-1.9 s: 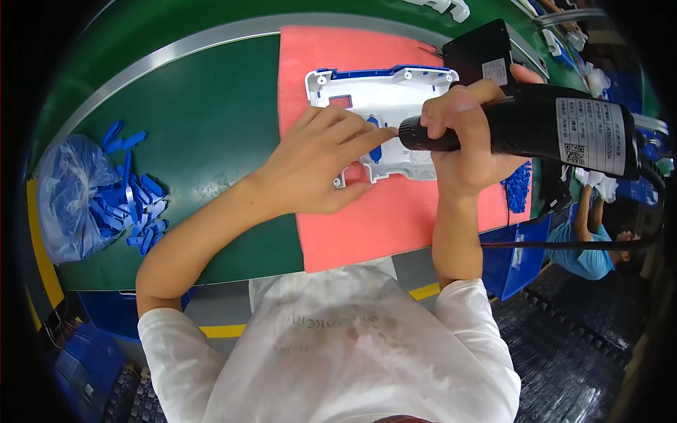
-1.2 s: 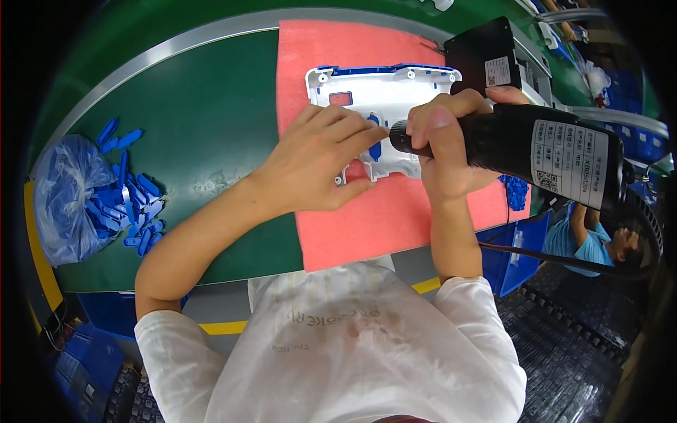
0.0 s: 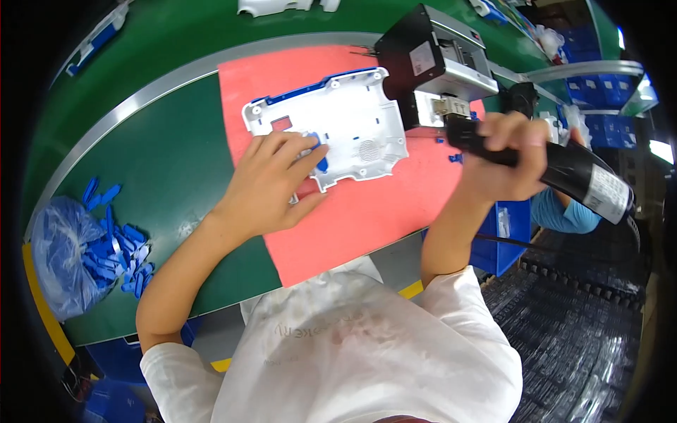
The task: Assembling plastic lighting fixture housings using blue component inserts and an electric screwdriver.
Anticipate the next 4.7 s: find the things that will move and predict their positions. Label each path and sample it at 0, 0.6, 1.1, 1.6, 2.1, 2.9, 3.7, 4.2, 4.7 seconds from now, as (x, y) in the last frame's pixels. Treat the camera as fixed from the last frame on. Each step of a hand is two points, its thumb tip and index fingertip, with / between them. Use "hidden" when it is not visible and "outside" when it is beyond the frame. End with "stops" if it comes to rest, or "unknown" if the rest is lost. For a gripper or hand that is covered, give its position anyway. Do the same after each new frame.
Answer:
black electric screwdriver: (545, 162) (536, 156) (444, 111) (439, 139) (433, 123) (540, 140) (450, 148) (440, 181) (520, 185)
white and blue plastic housing: (328, 129) (327, 130) (339, 123) (341, 121) (336, 121) (316, 132) (335, 127) (345, 126) (333, 119)
left hand: (310, 196)/(324, 151) (310, 194)/(318, 142) (319, 194)/(319, 148) (317, 189)/(315, 150) (317, 190)/(317, 149) (307, 202)/(315, 161) (323, 194)/(330, 166) (325, 194)/(321, 162) (312, 184)/(311, 161)
right hand: (532, 136)/(569, 118) (517, 128)/(556, 109) (354, 95)/(408, 42) (334, 134)/(370, 88) (338, 115)/(380, 72) (512, 110)/(544, 101) (361, 138)/(415, 84) (349, 170)/(400, 136) (502, 187)/(546, 133)

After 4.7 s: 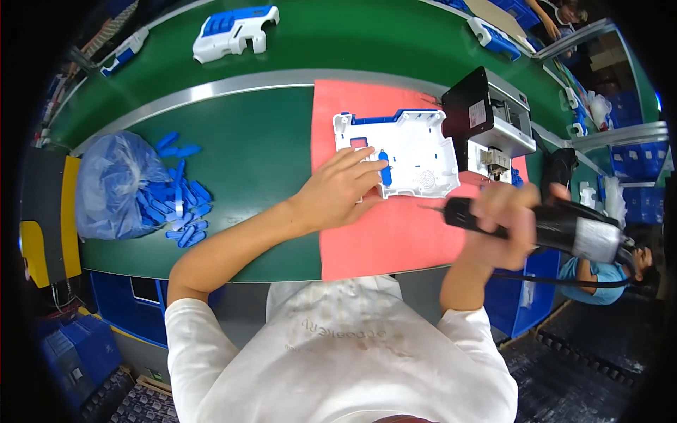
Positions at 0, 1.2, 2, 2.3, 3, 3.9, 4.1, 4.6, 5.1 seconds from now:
black electric screwdriver: (540, 225) (529, 143) (529, 143) (529, 143) (529, 143) (529, 143) (529, 143) (529, 143) (575, 206)
white and blue plastic housing: (396, 153) (262, 38) stops
white and blue plastic housing: (233, 33) (172, 49) (163, 67) (330, 161) (384, 183) stops
long blue plastic insert: hidden hidden hidden hidden hidden (369, 186) (369, 198) (368, 196) (362, 199)
small blue plastic button: hidden (486, 198) (468, 223) (460, 229) hidden hidden hidden hidden hidden
left hand: (371, 199)/(376, 179) (188, 50)/(182, 29) (123, 89)/(119, 73) (271, 174)/(258, 156) (193, 160)/(198, 138) (355, 192)/(356, 171) (351, 233)/(359, 201) (350, 236)/(365, 208) (341, 232)/(365, 210)
right hand: (521, 216)/(560, 179) (478, 210)/(491, 196) (468, 225)/(471, 220) (454, 237)/(461, 225) (372, 186)/(369, 181) (373, 183)/(366, 168) (372, 192)/(366, 181) (390, 184)/(391, 169) (564, 177)/(577, 178)

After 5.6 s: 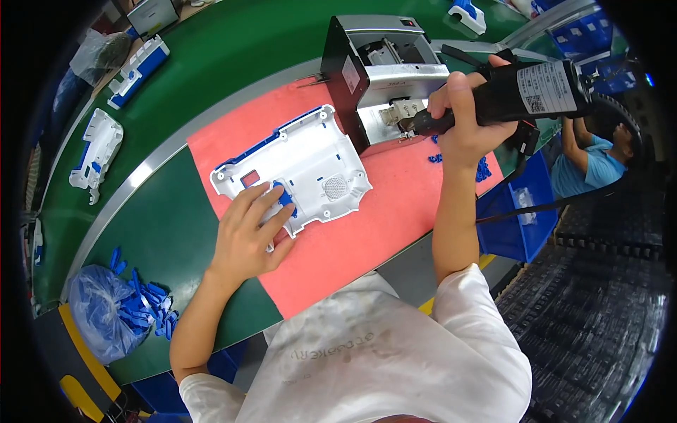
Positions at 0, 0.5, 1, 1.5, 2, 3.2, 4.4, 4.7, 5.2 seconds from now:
black electric screwdriver: (506, 97) (318, 84) (259, 121) (255, 136) (287, 125) (339, 157) (285, 196) (443, 164) (491, 109)
left hand: (286, 236)/(288, 211) (292, 234)/(290, 205) (293, 236)/(289, 208) (297, 236)/(289, 211) (297, 238)/(291, 211) (288, 235)/(282, 194) (296, 235)/(285, 190) (290, 237)/(287, 197) (285, 239)/(284, 199)
right hand: (454, 73)/(483, 56) (303, 88)/(338, 23) (256, 124)/(281, 64) (253, 139)/(270, 80) (256, 143)/(265, 100) (329, 148)/(367, 59) (278, 182)/(278, 146) (444, 134)/(504, 82) (459, 83)/(495, 59)

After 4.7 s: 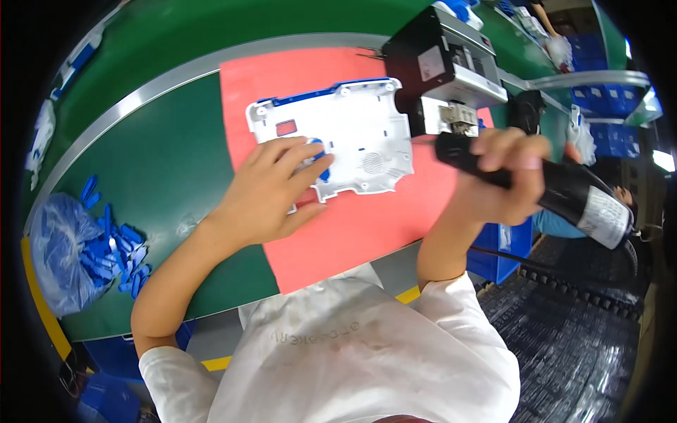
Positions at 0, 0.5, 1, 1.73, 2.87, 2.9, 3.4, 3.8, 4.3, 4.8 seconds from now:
black electric screwdriver: (540, 183) (553, 151) (539, 183) (420, 130) (569, 184) (570, 180) (550, 162) (462, 184) (429, 180) (412, 220)
white and blue plastic housing: (332, 141) (322, 138) (337, 140) (340, 134) (331, 135) (329, 135) (327, 136) (337, 136) (343, 131) (346, 133)
long blue plastic insert: (320, 161) (327, 160) (321, 162) (307, 166) (317, 167) (318, 166) (323, 164) (317, 160) (312, 159) (310, 158)
left hand: (314, 204)/(327, 161) (306, 205)/(322, 162) (318, 204)/(330, 148) (317, 200)/(318, 158) (307, 200)/(314, 165) (304, 199)/(309, 166) (306, 200)/(315, 166) (319, 210)/(335, 172) (318, 207)/(331, 177) (322, 207)/(330, 176)
right hand: (533, 159)/(575, 138) (530, 119)/(560, 113) (527, 163)/(572, 119) (342, 122)/(393, 61) (563, 154)/(587, 149) (566, 149)/(595, 148) (529, 129)/(561, 117) (378, 158)/(451, 99) (360, 161)/(416, 108) (348, 196)/(397, 170)

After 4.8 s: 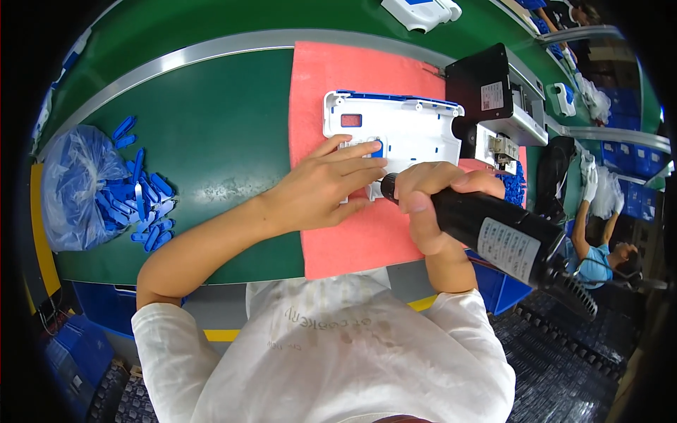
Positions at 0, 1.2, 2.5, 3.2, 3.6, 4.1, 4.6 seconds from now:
black electric screwdriver: (478, 222) (558, 196) (552, 145) stops
white and blue plastic housing: (392, 140) outside (139, 27) stops
white and blue plastic housing: hidden outside outside (360, 130) (350, 139) stops
long blue plastic insert: (378, 153) hidden hidden (84, 63) stops
small blue plastic button: hidden hidden (487, 193) (475, 202) (465, 210) (333, 143) hidden
left hand: (364, 203)/(379, 175) (236, 32)/(225, 17) outside (312, 213)/(264, 107) (174, 183)/(163, 149) (172, 184)/(175, 172) (158, 178)/(159, 166)
right hand: (408, 195)/(459, 181) (502, 168)/(531, 152) (484, 200)/(492, 192) (482, 191)/(486, 192) (473, 215)/(469, 204) (346, 148)/(338, 139) (339, 141)/(334, 136)

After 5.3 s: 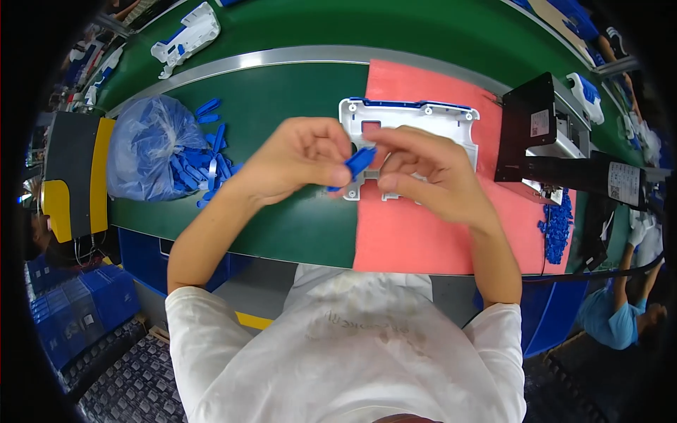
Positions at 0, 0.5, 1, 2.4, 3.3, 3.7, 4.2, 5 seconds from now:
black electric screwdriver: (582, 176) (582, 176) (582, 176) (549, 191) (484, 117) (474, 114) (609, 254) (541, 199)
white and blue plastic housing: (408, 146) (406, 152) (406, 153) (417, 152) (412, 152) (410, 152) (421, 154) (417, 154)
long blue plastic insert: (353, 167) (391, 163) (392, 164) (403, 165) stops
left hand: (344, 179)/(347, 157) (377, 210)/(384, 172) (369, 210)/(384, 179) (379, 195)/(398, 177) unknown
right hand: (385, 185)/(366, 146) (388, 164)/(391, 152) (401, 156)/(408, 144) (504, 139)/(574, 122) (424, 97)/(465, 59) (412, 95)/(448, 65) (620, 226)/(649, 235) (493, 159)/(556, 134)

